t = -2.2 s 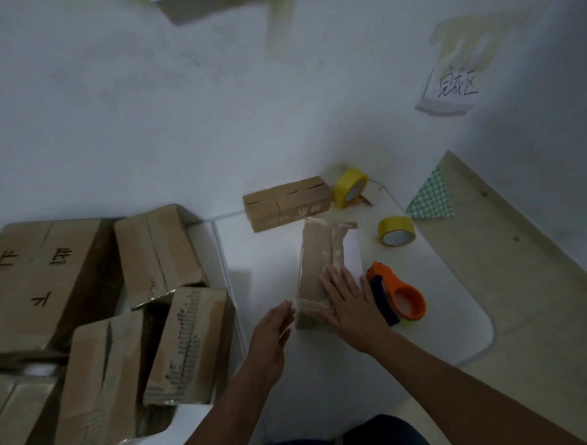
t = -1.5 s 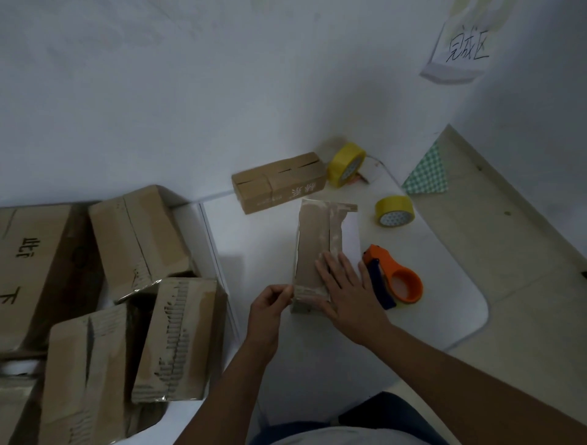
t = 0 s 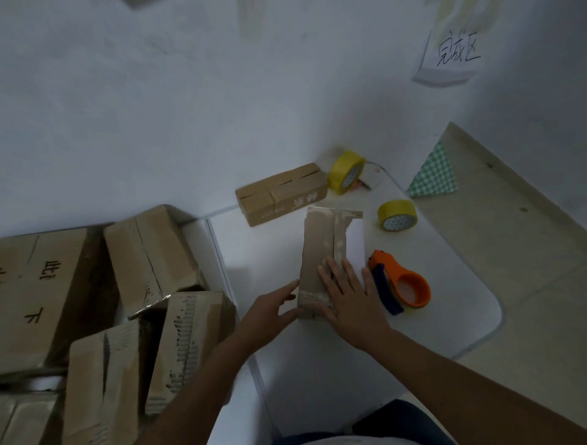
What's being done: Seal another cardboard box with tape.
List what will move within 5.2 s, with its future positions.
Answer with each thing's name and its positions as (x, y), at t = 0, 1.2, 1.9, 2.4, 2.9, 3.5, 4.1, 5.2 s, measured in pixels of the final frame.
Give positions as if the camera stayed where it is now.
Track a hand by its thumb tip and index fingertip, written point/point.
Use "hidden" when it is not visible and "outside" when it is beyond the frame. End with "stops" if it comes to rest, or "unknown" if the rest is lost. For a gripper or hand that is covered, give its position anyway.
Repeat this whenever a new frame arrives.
cardboard box with white label: (331, 260) (319, 264) (323, 272) (321, 269) (322, 265) (329, 247) stops
orange and blue tape dispenser: (399, 282) (399, 282) (399, 282) (395, 279) (396, 277) (399, 276) (384, 286) (402, 279)
left hand: (300, 308)/(302, 274) (317, 295)/(329, 252) (334, 298)/(318, 264) (332, 320)/(329, 274) (333, 319)/(329, 274) (339, 285)/(341, 235) (346, 270)/(352, 275) (276, 281)/(274, 285)
right hand: (318, 300)/(324, 264) (382, 273)/(383, 261) (366, 274)/(362, 265) (391, 290)/(399, 283) (399, 293)/(390, 286) (419, 254)/(437, 278) (399, 264)/(408, 278) (409, 261)/(435, 270)

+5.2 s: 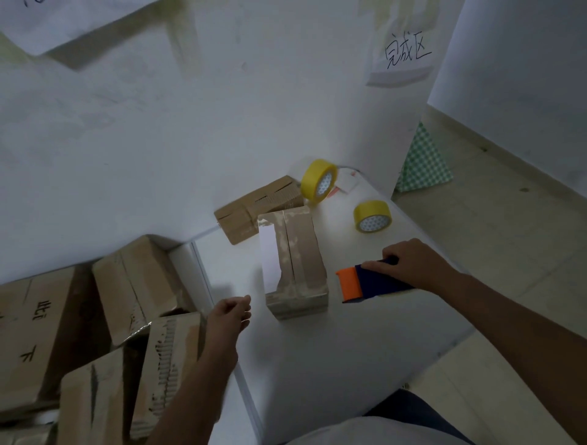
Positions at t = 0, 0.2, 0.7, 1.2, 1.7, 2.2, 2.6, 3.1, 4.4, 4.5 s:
cardboard box with white label: (293, 260) (293, 260) (292, 258) (286, 259) (284, 260) (290, 260) (289, 258) (287, 259) (275, 267) (276, 267)
orange and blue tape dispenser: (374, 281) (375, 282) (370, 286) (354, 304) (352, 305) (349, 305) (360, 306) (369, 307) (367, 274) (366, 268)
left hand: (248, 298)/(247, 302) (256, 298)/(250, 302) (269, 295)/(250, 297) (254, 286)/(234, 288) (231, 280)/(237, 292) (268, 264)/(267, 241) (305, 285)/(313, 263) (306, 284)/(313, 262) (314, 291)/(314, 289) (314, 292)/(314, 289)
right hand: (366, 264)/(397, 270) (367, 266)/(396, 271) (359, 270)/(391, 278) (347, 288)/(380, 303) (345, 286)/(378, 302) (344, 285)/(374, 302) (356, 289)/(386, 303) (366, 291)/(393, 308) (371, 266)/(386, 273) (372, 274)/(377, 272)

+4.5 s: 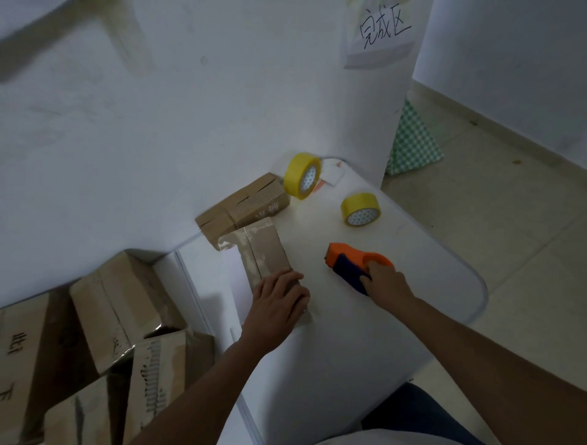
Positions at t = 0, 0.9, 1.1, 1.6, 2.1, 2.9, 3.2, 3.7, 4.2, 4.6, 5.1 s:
cardboard box with white label: (262, 273) (263, 274) (263, 273) (263, 273) (262, 270) (261, 274) (261, 272) (280, 276) (281, 277) (285, 274) (287, 275)
left hand: (302, 299)/(303, 295) (290, 299)/(287, 274) (299, 311)/(289, 276) (306, 321)/(291, 277) (301, 317)/(292, 279) (301, 316)/(293, 278) (301, 318)/(293, 278) (298, 338)/(307, 296) (296, 338)/(307, 295) (301, 321)/(310, 288) (218, 330)/(235, 327)
right hand: (363, 272)/(368, 270) (320, 295)/(319, 299) (322, 294)/(320, 299) (316, 291)/(319, 297) (309, 285)/(311, 292) (327, 302)/(310, 283) (316, 319)/(305, 287) (324, 332)/(313, 306) (306, 331)/(310, 312) (330, 308)/(314, 295) (258, 327)/(256, 286)

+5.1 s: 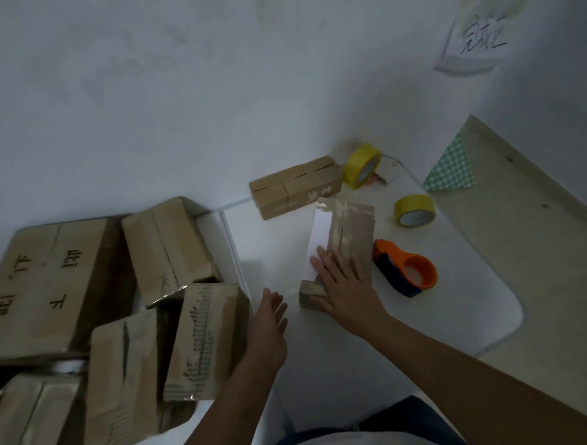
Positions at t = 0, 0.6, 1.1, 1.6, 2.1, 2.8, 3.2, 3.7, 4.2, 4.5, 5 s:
cardboard box with white label: (338, 255) (338, 254) (338, 253) (338, 253) (339, 253) (339, 254) (337, 254) (336, 254) (262, 247) (248, 243) (245, 243)
left hand: (270, 290)/(281, 293) (286, 291)/(288, 287) (297, 287)/(300, 287) (300, 286)/(301, 281) (301, 303)/(301, 273) (299, 299)/(301, 272) (308, 301)/(302, 270) (354, 275)/(344, 235) (301, 244)/(285, 216) (280, 225)/(266, 201) (263, 228)/(255, 207)
right hand: (312, 296)/(316, 257) (316, 298)/(317, 260) (315, 296)/(316, 261) (314, 296)/(317, 261) (314, 295)/(317, 262) (314, 295)/(316, 260) (313, 297)/(314, 259) (372, 229)/(358, 235) (350, 227)/(341, 238) (334, 221)/(326, 230) (263, 196)/(260, 182)

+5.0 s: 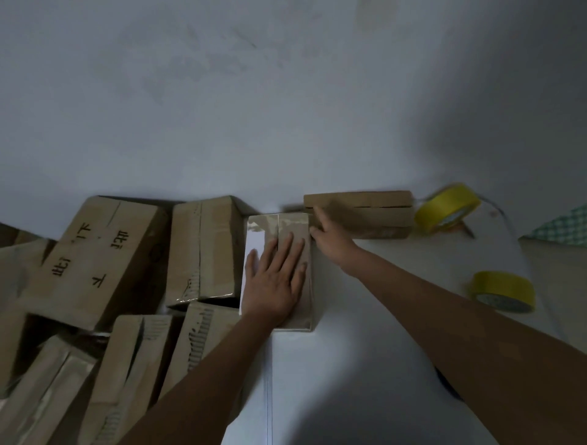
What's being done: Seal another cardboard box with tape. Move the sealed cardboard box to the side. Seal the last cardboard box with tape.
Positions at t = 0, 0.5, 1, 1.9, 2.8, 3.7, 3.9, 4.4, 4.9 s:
orange and blue tape dispenser: (447, 384) (447, 384) (447, 384) (447, 384) (475, 363) (455, 419) stops
narrow brown cardboard box: (359, 215) (358, 213) (359, 213) (375, 211) (382, 312) (424, 405) (424, 407) (432, 415) (432, 415)
left hand: (298, 267)/(297, 238) (297, 265)/(296, 238) (313, 221)/(305, 202) (319, 200)/(316, 190) (355, 295)/(358, 267) (396, 370)/(404, 345) (396, 360)/(401, 338) (417, 346)/(412, 350) (416, 345)/(417, 355)
right hand: (311, 226)/(313, 206) (311, 239)/(308, 233) (407, 225)/(420, 221) (413, 235)/(433, 215) (446, 370)/(470, 360) (464, 405)/(472, 436) (463, 408)/(465, 432) (459, 409)/(461, 428) (462, 412)/(466, 436)

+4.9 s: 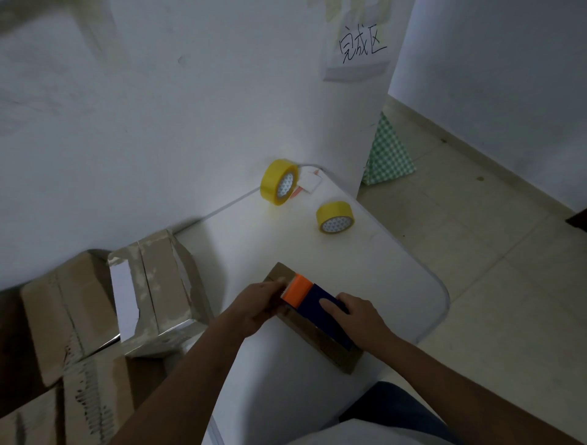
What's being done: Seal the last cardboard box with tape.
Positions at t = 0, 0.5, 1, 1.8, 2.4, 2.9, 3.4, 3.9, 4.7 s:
orange and blue tape dispenser: (318, 310) (322, 310) (321, 308) (313, 301) (312, 303) (314, 303) (314, 303) (318, 306) (302, 303)
narrow brown cardboard box: (313, 319) (313, 319) (313, 319) (310, 316) (311, 317) (312, 316) (312, 318) (311, 316) (284, 302)
left hand: (283, 278)/(290, 286) (280, 280)/(284, 282) (258, 269)/(261, 270) (265, 274)/(268, 277) (267, 275)/(271, 271) (253, 275)/(262, 270) (276, 267)/(281, 257) (272, 272)/(275, 263) (243, 282)/(249, 259)
right hand: (322, 301)/(336, 317) (323, 298)/(342, 315) (316, 295)/(341, 312) (310, 291)/(331, 306) (308, 290)/(329, 306) (308, 288)/(329, 305) (308, 289)/(328, 305) (310, 293)/(333, 310) (294, 288)/(318, 303)

